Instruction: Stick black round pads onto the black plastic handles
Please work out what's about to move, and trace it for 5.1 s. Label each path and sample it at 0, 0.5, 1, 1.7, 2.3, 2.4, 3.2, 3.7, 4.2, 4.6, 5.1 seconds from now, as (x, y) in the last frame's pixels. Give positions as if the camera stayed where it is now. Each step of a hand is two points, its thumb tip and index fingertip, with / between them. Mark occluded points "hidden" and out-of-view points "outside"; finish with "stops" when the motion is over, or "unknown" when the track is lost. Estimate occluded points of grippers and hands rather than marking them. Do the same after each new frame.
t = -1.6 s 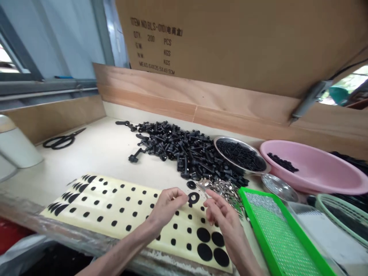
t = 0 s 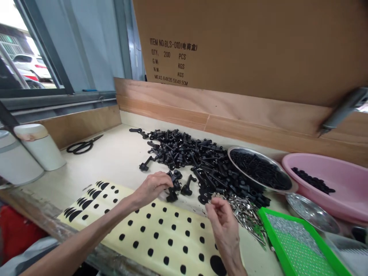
black round pad: (204, 199) (210, 196) (210, 196) (203, 200) (195, 203) stops
black plastic handle: (172, 190) (193, 197) (196, 192) (190, 192) stops
left hand: (170, 184)/(175, 189) (187, 186)/(186, 181) (196, 199)/(191, 194) (191, 194)/(195, 193) stops
right hand: (207, 205)/(210, 201) (205, 201)/(207, 192) (198, 207)/(203, 194) (210, 203)/(209, 214) (202, 205)/(202, 217) (202, 205)/(202, 216) (202, 204)/(201, 215) (203, 205)/(203, 216) (202, 203)/(201, 216) (205, 204)/(205, 216) (203, 203)/(203, 214)

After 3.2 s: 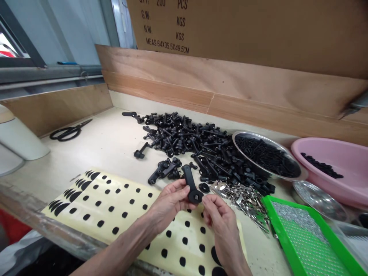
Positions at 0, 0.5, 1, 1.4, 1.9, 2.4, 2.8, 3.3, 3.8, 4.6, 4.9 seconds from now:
left hand: (192, 187)/(194, 185) (193, 187)/(195, 185) (193, 186)/(194, 184) (192, 185)/(194, 183) (192, 186)/(195, 183) (193, 186)/(195, 183) (193, 186)/(195, 183) (194, 186)/(196, 183) (198, 191)/(198, 182) (193, 194)/(189, 179) (196, 193)/(190, 179)
right hand: (204, 197)/(203, 207) (206, 198)/(205, 209) (205, 196)/(203, 208) (208, 197)/(208, 209) (205, 196)/(204, 206) (205, 196)/(204, 206) (206, 196)/(204, 207) (206, 195)/(205, 207) (207, 195)/(204, 205) (204, 195)/(202, 203) (206, 197)/(202, 200)

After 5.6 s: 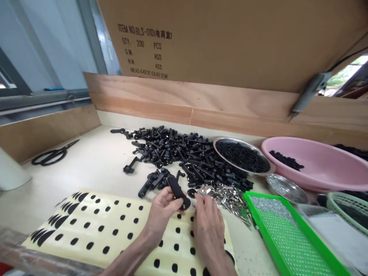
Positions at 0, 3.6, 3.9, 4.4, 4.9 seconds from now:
black round pad: (229, 258) hidden hidden (239, 267) (197, 232)
left hand: (183, 196)/(182, 190) (210, 262)/(220, 249) outside/(224, 255) outside/(219, 250) (191, 226)/(190, 237)
right hand: (200, 207)/(192, 196) (236, 258)/(231, 261) (236, 264)/outside (250, 263)/(249, 274) (209, 232)/(206, 218)

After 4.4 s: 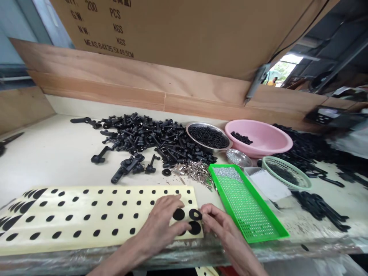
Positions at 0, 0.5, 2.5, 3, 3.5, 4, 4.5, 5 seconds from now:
black round pad: (195, 215) (165, 198) hidden hidden hidden (153, 172) (145, 179) (143, 179)
black plastic handle: (120, 172) (120, 172) (130, 192) (147, 178) (151, 178) (134, 171) stops
left hand: (187, 226)/(186, 210) (159, 196)/(159, 204) unknown
right hand: (204, 210)/(204, 218) (175, 197)/(175, 188) (147, 196)/(147, 162) (147, 187)/(160, 158) (153, 180)/(165, 157) (159, 171)/(161, 180) (151, 176)/(154, 187) (149, 176)/(152, 186)

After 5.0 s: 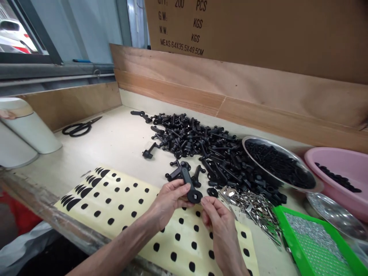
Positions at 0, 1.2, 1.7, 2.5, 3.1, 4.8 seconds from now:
left hand: (193, 184)/(194, 188) (193, 184)/(194, 188) (192, 184)/(195, 186) (197, 191)/(197, 185) (199, 197)/(199, 186) unknown
right hand: (203, 197)/(202, 209) (204, 197)/(203, 208) (204, 197)/(203, 208) (205, 198)/(203, 207) (205, 200)/(205, 208) (259, 271)/(252, 270)

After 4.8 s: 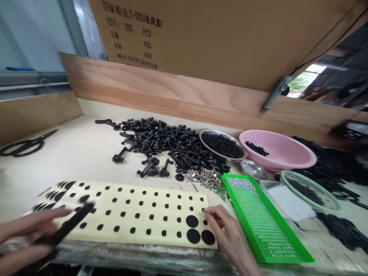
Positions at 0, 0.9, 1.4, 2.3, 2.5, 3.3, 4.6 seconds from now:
black round pad: (192, 222) hidden hidden (195, 234) (197, 224) (199, 209) (166, 199)

